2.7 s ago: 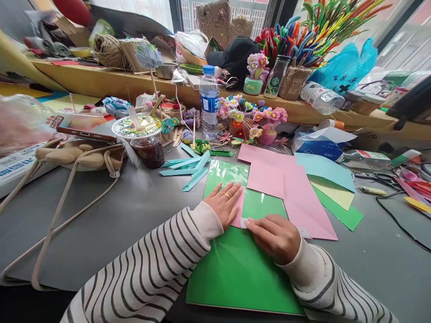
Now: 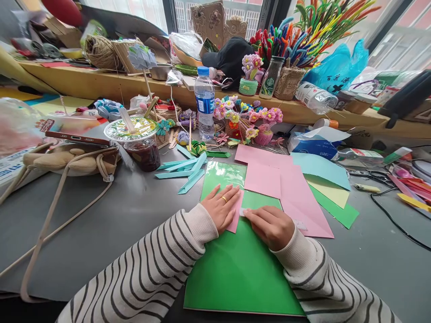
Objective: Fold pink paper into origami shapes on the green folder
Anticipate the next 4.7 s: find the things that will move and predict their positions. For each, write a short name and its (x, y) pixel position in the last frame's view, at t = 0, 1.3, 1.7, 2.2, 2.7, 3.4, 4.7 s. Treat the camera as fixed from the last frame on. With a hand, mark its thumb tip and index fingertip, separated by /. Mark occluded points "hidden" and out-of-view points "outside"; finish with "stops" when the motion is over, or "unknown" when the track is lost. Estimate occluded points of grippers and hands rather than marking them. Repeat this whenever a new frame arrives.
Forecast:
small clear ruler: (273, 220) (274, 204) (272, 210) (273, 222) (274, 230) (273, 233) (270, 235)
right hand: (250, 217)/(245, 213) (256, 199)/(250, 195) (251, 203)/(246, 201) (250, 218)/(245, 213) (254, 233)/(247, 227) (253, 237)/(244, 229) (250, 240)/(241, 232)

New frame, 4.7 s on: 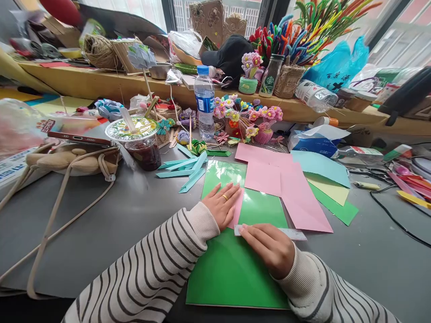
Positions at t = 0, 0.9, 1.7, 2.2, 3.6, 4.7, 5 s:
small clear ruler: (271, 232) (272, 208) (273, 235) (272, 241) (279, 193) stops
creased pink paper: hidden (234, 209) (234, 210) (235, 210) (230, 203) (249, 188) (248, 189)
right hand: (251, 238)/(242, 230) (253, 200)/(247, 196) (251, 238)/(242, 230) (251, 246)/(241, 238) (267, 182)/(261, 176) (259, 189)/(254, 194) (261, 186)/(254, 192)

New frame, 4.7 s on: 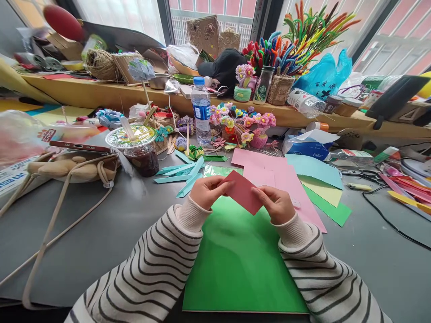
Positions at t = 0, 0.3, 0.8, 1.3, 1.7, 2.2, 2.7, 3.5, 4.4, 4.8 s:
creased pink paper: (243, 191) (243, 192) (242, 195) (236, 188) (241, 191) (245, 200) (241, 206) (245, 219) stops
left hand: (234, 183)/(235, 185) (236, 196)/(243, 180) (237, 202)/(249, 176) (243, 188)/(241, 182) (239, 185)/(241, 182) (239, 188)/(238, 192) (240, 188)/(236, 191) (245, 197)/(241, 198) (244, 197)/(245, 196) (245, 198)/(245, 195)
right hand: (253, 192)/(249, 197) (255, 189)/(248, 195) (254, 189)/(244, 191) (242, 209)/(243, 191) (251, 198)/(248, 194) (248, 197)/(246, 201) (250, 194)/(245, 194) (247, 195)/(245, 198) stops

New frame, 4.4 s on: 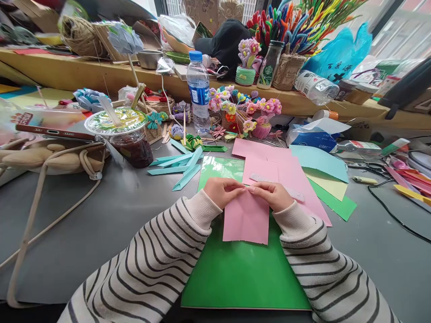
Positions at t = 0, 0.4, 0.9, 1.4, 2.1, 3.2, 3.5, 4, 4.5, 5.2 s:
creased pink paper: (246, 216) (246, 217) (245, 213) (246, 215) (248, 209) (250, 201) (250, 201) (247, 198) (247, 195) (247, 194)
left hand: (246, 191)/(246, 189) (246, 191)/(246, 189) (243, 187)/(244, 186) (245, 188)/(245, 188) (244, 188)/(240, 187) (243, 187)/(233, 173) (243, 187)/(233, 172) (244, 188)/(232, 169) (244, 186)/(231, 171) (244, 188)/(230, 175)
right hand: (249, 188)/(246, 192) (249, 189)/(246, 192) (249, 189)/(246, 189) (249, 189)/(246, 190) (252, 186)/(250, 189) (254, 184)/(253, 186) (254, 183)/(253, 187) stops

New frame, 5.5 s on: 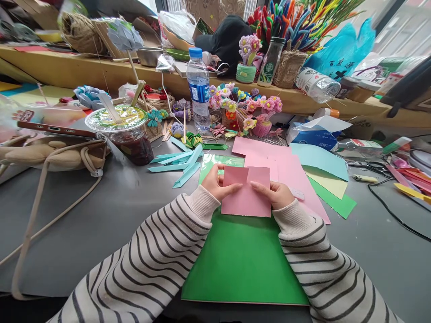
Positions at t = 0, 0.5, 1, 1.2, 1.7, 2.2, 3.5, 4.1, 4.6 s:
creased pink paper: (246, 191) (246, 191) (246, 189) (247, 190) (247, 188) (247, 183) (246, 179) (247, 180) (247, 175)

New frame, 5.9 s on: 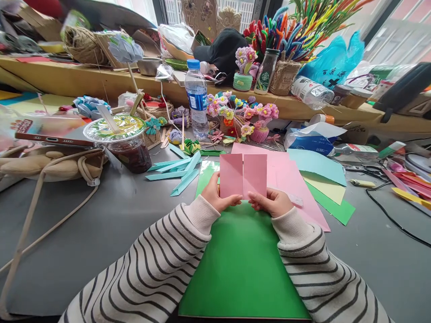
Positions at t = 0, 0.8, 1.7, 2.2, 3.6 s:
creased pink paper: (232, 177) (232, 178) (241, 180) (226, 172) (221, 178)
pink paper half: (255, 177) (261, 177) (243, 198) (228, 183) (225, 185)
flat pink paper square: (260, 175) (260, 175) (260, 175) (260, 175) (274, 171)
left hand: (245, 198)/(229, 177) (247, 199)/(232, 178) (242, 194)/(233, 200) (224, 176)/(216, 188) (235, 203)/(236, 185)
right hand: (250, 194)/(250, 198) (250, 192)/(251, 195) (246, 195)/(254, 213) (267, 182)/(266, 183) (275, 179)/(270, 174)

